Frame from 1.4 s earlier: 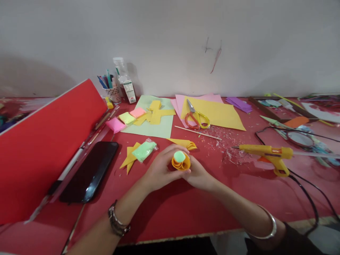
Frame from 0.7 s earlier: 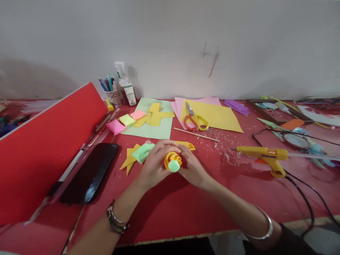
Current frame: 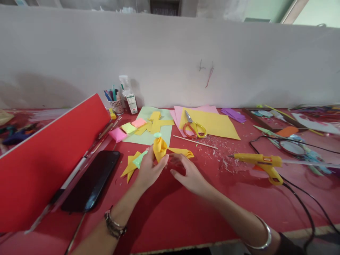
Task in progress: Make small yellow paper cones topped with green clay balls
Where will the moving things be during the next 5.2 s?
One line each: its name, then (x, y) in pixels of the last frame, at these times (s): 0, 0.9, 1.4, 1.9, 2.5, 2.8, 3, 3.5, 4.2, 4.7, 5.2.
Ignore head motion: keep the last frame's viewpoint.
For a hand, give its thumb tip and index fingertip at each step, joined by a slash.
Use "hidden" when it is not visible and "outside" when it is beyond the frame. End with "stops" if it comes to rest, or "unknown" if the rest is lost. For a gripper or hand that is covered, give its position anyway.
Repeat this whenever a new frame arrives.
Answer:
yellow paper cone with green clay top: (159, 149) (167, 151) (165, 157) (167, 153) stops
plastic packet of green clay: (140, 160) (145, 153) (148, 150) (164, 164) (165, 167) (164, 169) (166, 172) (171, 174) (162, 161) (144, 153) (132, 162)
left hand: (166, 154)/(164, 156) (157, 151)/(151, 158) (150, 151)/(144, 149) (168, 169)/(167, 163) (166, 174)/(166, 169) (164, 177)/(164, 171) (165, 180)/(166, 173) (170, 178)/(173, 169) (166, 164)/(164, 158) (144, 153)/(140, 142) (159, 149)/(160, 138)
right hand: (172, 171)/(168, 158) (170, 166)/(173, 170) (173, 166)/(179, 171) (178, 165)/(171, 165) (173, 168)/(167, 165) (172, 172)/(162, 169) (169, 178)/(163, 175) (171, 178)/(167, 178) (196, 144)/(194, 142) (185, 152)/(187, 158) (188, 150)/(185, 154)

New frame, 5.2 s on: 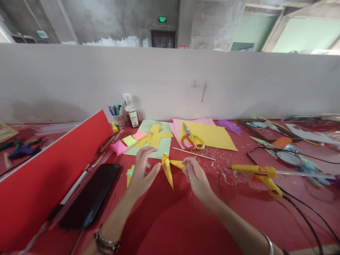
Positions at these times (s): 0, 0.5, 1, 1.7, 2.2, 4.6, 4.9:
green clay ball: hidden hidden hidden hidden hidden (176, 211) (179, 203)
left hand: (159, 161)/(159, 151) (180, 178)/(188, 160) (164, 204)/(165, 182) unknown
right hand: (186, 163)/(183, 167) outside/(155, 182) outside/(125, 239) outside/(146, 204) outside/(138, 215) (167, 236)/(162, 186) (176, 213)/(167, 188)

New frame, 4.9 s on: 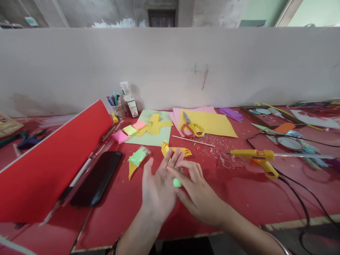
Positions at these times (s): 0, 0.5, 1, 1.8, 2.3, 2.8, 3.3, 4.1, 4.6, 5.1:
yellow paper cone: (182, 152) (186, 152) (191, 135) (169, 167) (169, 168) (168, 167) (168, 166) (168, 166) (169, 166) (173, 168)
green clay ball: (177, 183) (202, 136) (208, 135) (180, 154) (177, 156) (175, 155) (174, 156) (173, 156) (176, 157) (180, 162)
left hand: (157, 158)/(172, 149) (178, 161)/(184, 149) (192, 143)/(194, 133) (170, 171)/(171, 163) (169, 171)/(171, 163) (168, 171)/(170, 162) (168, 171)/(171, 162) (176, 170)/(174, 168) (174, 170)/(175, 162) (172, 173)/(175, 163)
right hand: (174, 191)/(165, 170) (201, 138)/(197, 132) (204, 138)/(202, 132) (183, 157)/(178, 151) (182, 160)/(174, 152) (179, 163)/(171, 151) (179, 167)/(171, 149) (177, 176)/(172, 148) (181, 172)/(176, 147) (179, 165)/(173, 160)

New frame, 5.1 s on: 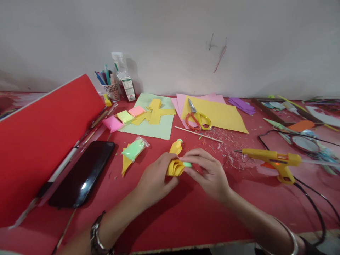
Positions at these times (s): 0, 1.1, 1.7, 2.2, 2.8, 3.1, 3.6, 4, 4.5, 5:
yellow paper cone: (175, 168) (174, 170) (174, 171) (175, 170) (178, 179) (181, 170) (181, 167) (197, 151) (191, 158) (195, 151)
green clay ball: (187, 164) (182, 164) (184, 163) (186, 165) (191, 172) (196, 166) (190, 153) (202, 133) (190, 140) (193, 131)
left hand: (174, 174)/(178, 162) (176, 179)/(181, 170) (175, 180)/(179, 174) (181, 179)/(182, 160) (185, 184)/(181, 172) (184, 180)/(183, 165) (184, 177)/(185, 171) (173, 161)/(169, 152) (167, 160)/(162, 167) (168, 156)/(164, 170)
right hand: (185, 168)/(179, 161) (184, 181)/(175, 152) (187, 187)/(181, 148) (185, 188)/(181, 148) (189, 184)/(178, 167) (191, 176)/(181, 159) (178, 178)/(172, 163) (190, 152)/(191, 151) (185, 161)/(188, 154) (188, 156)/(188, 145)

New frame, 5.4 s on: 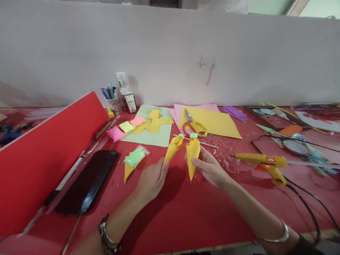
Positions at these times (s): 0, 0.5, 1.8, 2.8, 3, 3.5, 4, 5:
yellow paper cone with green clay top: (173, 148) (167, 154) stops
plastic packet of green clay: (137, 156) (137, 156) (171, 168) (175, 175) (174, 172) (165, 164) (149, 151) (146, 152)
green clay ball: (194, 135) (189, 139) (190, 146) stops
left hand: (166, 162)/(164, 174) (158, 162)/(156, 171) (175, 174)/(176, 159) (182, 178)/(177, 170) (176, 176)/(176, 166) (167, 166)/(166, 155) (149, 155)/(145, 140) (164, 164)/(167, 154)
right hand: (189, 160)/(188, 148) (188, 157)/(189, 158) (178, 171)/(175, 162) (177, 173)/(176, 175) (184, 161)/(185, 167) (187, 159)/(183, 156) (183, 166)/(182, 162) (183, 164)/(178, 159)

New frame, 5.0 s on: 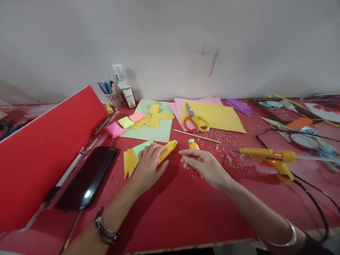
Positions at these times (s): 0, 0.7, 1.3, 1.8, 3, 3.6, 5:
left hand: (165, 160)/(167, 150) (179, 169)/(177, 177) (179, 169)/(178, 175) (156, 147)/(151, 165) (158, 148)/(157, 153) (159, 149)/(158, 155) (153, 146)/(152, 150)
right hand: (183, 160)/(178, 154) (179, 170)/(174, 172) (179, 170)/(175, 171) (191, 151)/(186, 151) (191, 152)/(188, 149) (192, 149)/(190, 155) (192, 150)/(188, 146)

